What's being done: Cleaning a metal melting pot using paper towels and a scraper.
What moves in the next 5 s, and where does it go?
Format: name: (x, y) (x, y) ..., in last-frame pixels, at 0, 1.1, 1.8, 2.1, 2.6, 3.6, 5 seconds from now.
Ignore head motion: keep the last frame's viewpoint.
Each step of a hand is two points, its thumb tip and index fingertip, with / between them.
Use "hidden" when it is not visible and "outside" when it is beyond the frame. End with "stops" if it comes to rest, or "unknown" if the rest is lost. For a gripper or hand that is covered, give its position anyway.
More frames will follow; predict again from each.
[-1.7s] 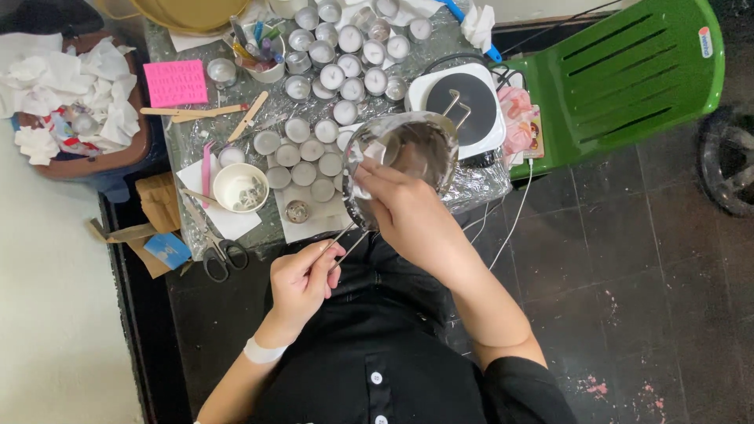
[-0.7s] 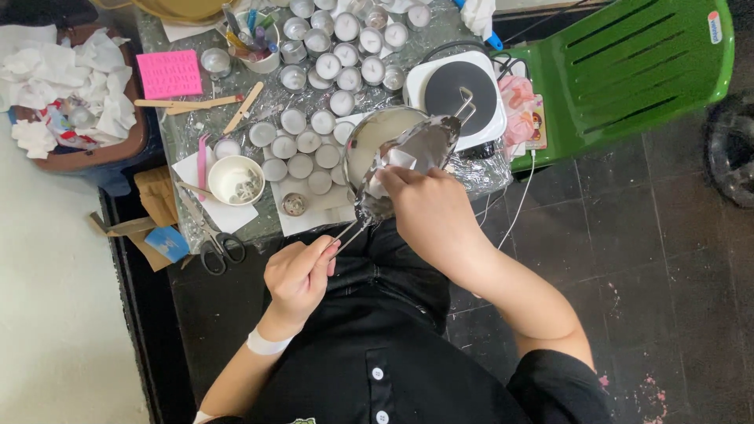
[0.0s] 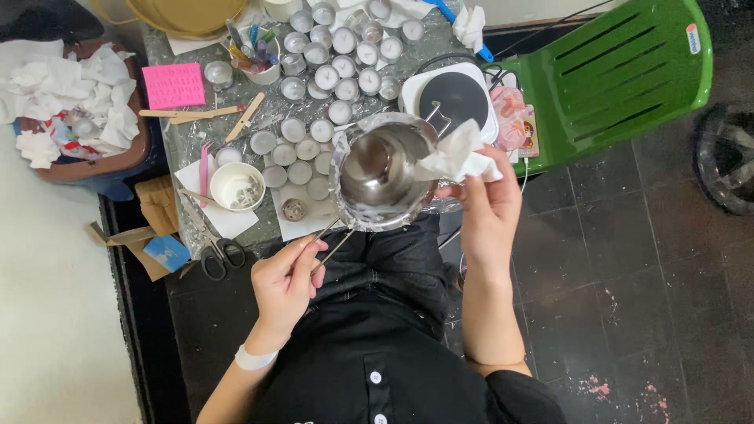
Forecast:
steel melting pot with wire handle: (384, 172) (417, 139) (451, 115) (455, 117) (462, 103) stops
crumpled white paper towel: (459, 157) (513, 168) (512, 142) (503, 137) (488, 159) (343, 240) (28, 133)
left hand: (315, 246)/(324, 244) (338, 186)/(364, 198) (381, 157)/(402, 167) (391, 168)/(400, 165) (393, 190)/(381, 157) (330, 263)/(328, 237) (46, 142)/(14, 141)
right hand: (465, 170)/(467, 145) (521, 183)/(529, 163) (523, 157)/(529, 141) (514, 153)/(519, 137) (494, 176)/(501, 149) (359, 246)/(350, 227) (107, 239)/(70, 203)

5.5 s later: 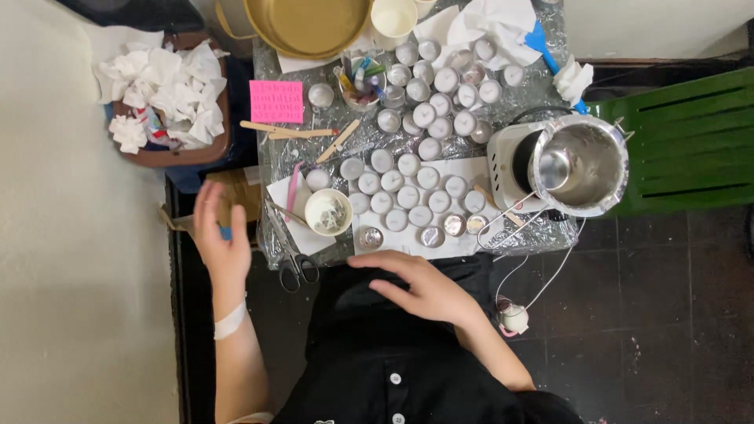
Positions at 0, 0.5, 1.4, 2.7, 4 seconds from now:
white paper cup of wicks: (329, 212) (343, 203) (432, 259) (421, 245) (418, 249)
left hand: (239, 208)/(218, 185) (364, 233)/(323, 192) (421, 296)/(394, 242) (331, 108)/(328, 107) (218, 152)/(217, 147)
right hand: (372, 293)/(351, 268) (464, 296)/(453, 275) (458, 285)/(456, 278) (448, 265)/(444, 258) (444, 266)/(439, 259)

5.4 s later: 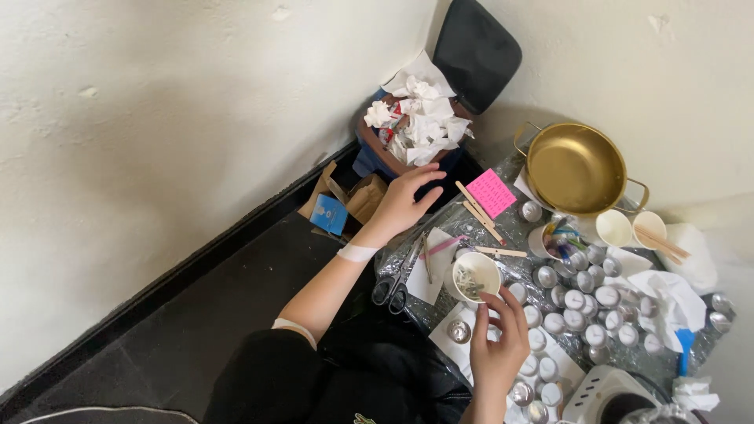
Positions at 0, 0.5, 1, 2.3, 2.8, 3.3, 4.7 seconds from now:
white paper cup of wicks: (476, 277) (544, 323) (534, 232) (549, 186) (550, 207) (561, 216) (552, 217)
left hand: (439, 191)/(441, 175) (518, 331)/(538, 293) (508, 248)/(520, 205) (535, 199)/(539, 164) (525, 221)/(540, 177) (462, 282)/(469, 268) (529, 234)/(527, 219)
right hand: (483, 304)/(486, 294) (526, 345)/(533, 336) (510, 357)/(520, 343) (500, 357)/(506, 344) (485, 361)/(490, 348) (529, 391)/(531, 386) outside

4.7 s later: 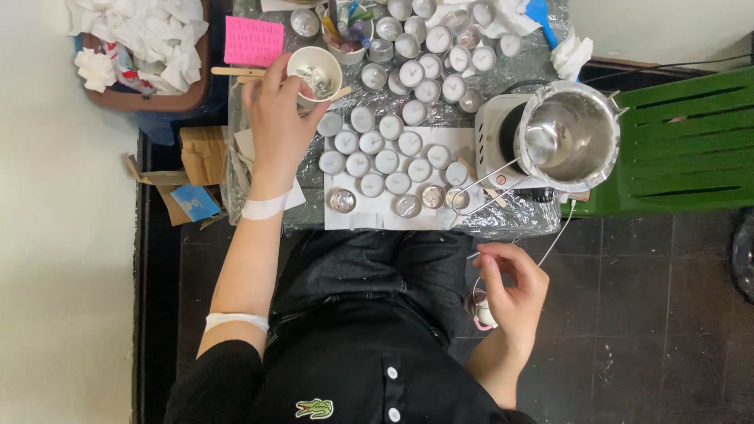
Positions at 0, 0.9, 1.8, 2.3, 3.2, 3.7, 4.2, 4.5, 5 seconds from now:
white paper cup of wicks: (313, 75) (375, 202) (373, 204) (374, 206) (376, 204) (314, 181) (312, 183) (323, 187) (327, 188)
candle wick with metal tab: hidden hidden hidden hidden (381, 199) (383, 193) (436, 225) (422, 212) (416, 210)
left hand: (324, 107)/(304, 97) (369, 222)/(361, 196) (372, 227)/(367, 190) (374, 231)/(366, 204) (370, 230)/(373, 202) (325, 209)/(306, 177) (321, 208)/(297, 174) (331, 212)/(307, 177) (332, 213)/(311, 178)
right hand: (485, 254)/(484, 248) (370, 198)/(371, 190) (391, 194)/(390, 188) (390, 195)/(401, 177) (392, 199)/(407, 184) (392, 198)/(396, 194) (438, 232)/(443, 230) (425, 215)/(431, 211) (423, 213)/(427, 210)

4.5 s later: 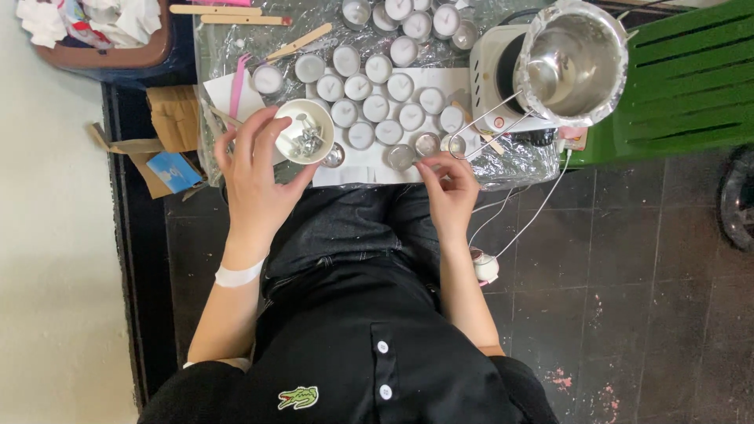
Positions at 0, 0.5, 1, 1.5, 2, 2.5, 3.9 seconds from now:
white paper cup of wicks: (303, 131) (307, 133) (306, 133) (307, 133) (308, 134) (307, 135) (361, 166)
candle wick with metal tab: (416, 163) (409, 161) (408, 159) (398, 159) stops
left hand: (316, 163)/(285, 122) (317, 165)/(290, 123) (317, 165)/(290, 123) (318, 165)/(290, 123) (317, 167)/(290, 123) (318, 167)/(291, 125) (359, 193)/(345, 151)
right hand: (419, 167)/(426, 162) (416, 164)/(421, 160) (416, 162)/(420, 158) (404, 164)/(408, 157) (404, 163)/(407, 156) (415, 161)/(417, 153) (381, 169)/(377, 163)

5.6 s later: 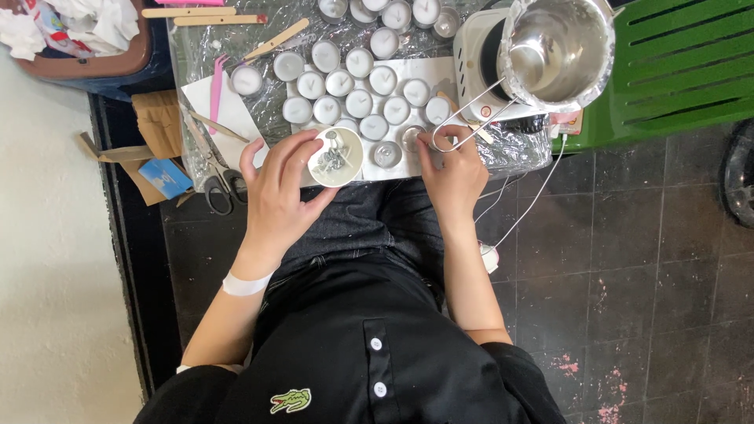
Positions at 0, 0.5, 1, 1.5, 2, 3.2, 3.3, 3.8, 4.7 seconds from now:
white paper cup of wicks: (335, 157) (334, 157) (334, 157) (334, 158) (344, 162) (367, 172) (366, 172) stops
candle wick with metal tab: hidden hidden hidden hidden hidden (376, 177) (387, 178) (464, 144) (443, 143)
left hand: (337, 186)/(316, 142) (337, 186)/(316, 142) (335, 187)/(315, 143) (336, 188)/(315, 143) (344, 188)/(324, 149) (356, 198)/(358, 162) (356, 197)/(354, 159) (356, 195)/(347, 153) (356, 195)/(346, 154)
right hand: (420, 140)/(423, 135) (418, 139)/(422, 134) (419, 141)/(423, 132) (428, 142)/(433, 135) (384, 180)/(390, 168) (377, 184)/(385, 178) (388, 183)/(398, 177) (458, 145)/(464, 143) (447, 143)/(448, 136)

